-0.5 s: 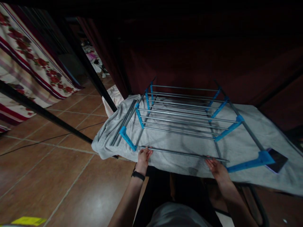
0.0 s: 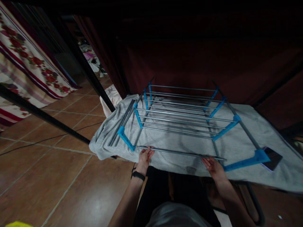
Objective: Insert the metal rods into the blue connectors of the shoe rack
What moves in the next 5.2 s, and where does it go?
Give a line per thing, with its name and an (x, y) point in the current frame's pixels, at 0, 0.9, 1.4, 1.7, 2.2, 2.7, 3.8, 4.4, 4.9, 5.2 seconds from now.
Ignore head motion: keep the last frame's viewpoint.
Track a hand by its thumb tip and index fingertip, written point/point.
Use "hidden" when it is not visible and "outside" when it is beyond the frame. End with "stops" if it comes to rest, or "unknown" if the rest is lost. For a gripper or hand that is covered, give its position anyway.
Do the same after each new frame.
pair of silver metal rods: (176, 153) (176, 150) (176, 150) (175, 150) (173, 150) (174, 150) (175, 148) (168, 141) (161, 133) (161, 115)
left hand: (151, 148)/(149, 148) (156, 149)/(155, 147) (157, 148)/(155, 147) (157, 149)/(155, 148) (161, 148)/(159, 147) (151, 144)/(151, 144) (156, 141)/(155, 141) (165, 138)/(164, 138) (179, 144)/(177, 140) (176, 143)/(175, 137)
right hand: (208, 158)/(210, 158) (207, 157)/(209, 158) (207, 156)/(210, 158) (207, 156)/(208, 159) (207, 159)/(208, 161) (208, 160)/(209, 159) (210, 161)/(212, 161) (203, 159)/(207, 158) (194, 156)/(196, 155) (188, 154)/(187, 154)

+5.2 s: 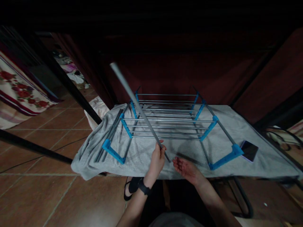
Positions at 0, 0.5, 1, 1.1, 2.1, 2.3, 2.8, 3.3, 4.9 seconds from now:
pair of silver metal rods: (148, 123) (170, 147) (168, 154) (168, 154) (171, 157) (170, 157) (168, 158) (167, 161) (163, 168)
left hand: (165, 149)/(164, 143) (155, 157)/(162, 150) (154, 159)/(160, 155) (155, 160)/(159, 155) (149, 161)/(153, 158) (145, 161)/(149, 159) (138, 163)/(142, 161) (130, 167)/(130, 165) (126, 167)/(127, 167)
right hand: (178, 159)/(178, 158) (192, 152)/(192, 149) (194, 154)/(195, 153) (194, 153)/(194, 153) (196, 156)/(197, 156) (197, 157)/(197, 156) (196, 157)/(197, 157) (194, 159)/(195, 159) (200, 164)/(201, 168)

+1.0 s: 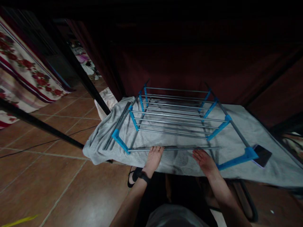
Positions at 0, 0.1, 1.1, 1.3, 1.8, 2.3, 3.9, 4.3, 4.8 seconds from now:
pair of silver metal rods: (173, 149) (173, 149) (176, 153) (175, 153) (172, 153) (171, 156) (167, 162) (168, 164) (175, 168)
left hand: (159, 153)/(165, 149) (159, 153)/(164, 149) (153, 154)/(157, 151) (150, 154)/(153, 152) (143, 154)/(146, 153) (135, 157)/(136, 156) (132, 157)/(133, 157) (138, 159)/(139, 157) (146, 157)/(146, 156)
right hand: (200, 152)/(201, 151) (200, 151)/(200, 151) (202, 155)/(202, 154) (202, 155)/(202, 154) (202, 155)/(202, 155) (199, 156)/(200, 157) (205, 163)/(205, 167) (208, 171)/(210, 173) unknown

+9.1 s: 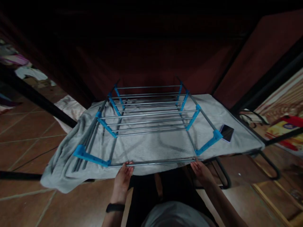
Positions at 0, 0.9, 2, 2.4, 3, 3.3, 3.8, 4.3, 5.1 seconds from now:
pair of silver metal rods: (155, 163) (151, 160) (156, 150) (158, 150) (152, 146) (146, 144) (143, 156) (142, 156) (142, 153)
left hand: (126, 165)/(127, 163) (121, 168)/(122, 166) (130, 155)/(130, 154) (128, 154)/(128, 154) (116, 147)/(118, 145) (105, 143)/(109, 139) (99, 143)/(106, 138) (109, 143)/(114, 138) (118, 144)/(123, 140)

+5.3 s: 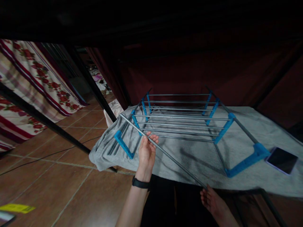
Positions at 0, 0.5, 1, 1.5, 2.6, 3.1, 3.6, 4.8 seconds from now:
pair of silver metal rods: (162, 151) (161, 148) (160, 145) (160, 146) (161, 143) (161, 143) (160, 141) (162, 142)
left hand: (147, 135)/(150, 134) (152, 137)/(156, 136) (156, 140)/(160, 139) (158, 142)/(161, 140) (166, 147)/(169, 145) (167, 148)/(169, 146) (168, 149)/(169, 148) (175, 159)/(177, 157)
right hand: (204, 186)/(205, 191) (203, 188)/(202, 189) (202, 186)/(201, 191) (200, 185)/(198, 190) (198, 184)/(197, 199) (197, 185)/(192, 192) (195, 189)/(193, 192) (194, 188)/(187, 196)

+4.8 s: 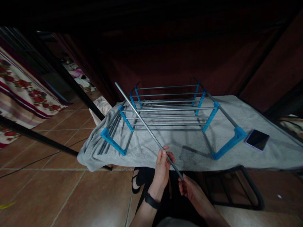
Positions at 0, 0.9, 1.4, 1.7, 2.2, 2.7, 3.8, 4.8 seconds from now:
pair of silver metal rods: (152, 136) (153, 124) (156, 146) (162, 151) (166, 164) (175, 165) (166, 165) (162, 161)
left hand: (165, 151)/(167, 148) (144, 155)/(149, 157) (141, 165)/(144, 171) (142, 169)/(143, 174) (143, 176)/(144, 175) (133, 171)/(134, 170) (125, 154)/(125, 154) (137, 147)/(138, 145)
right hand: (184, 174)/(179, 182) (188, 162)/(186, 163) (191, 154)/(189, 153) (193, 148)/(191, 146) (200, 148)/(198, 147) (215, 161)/(215, 161) unknown

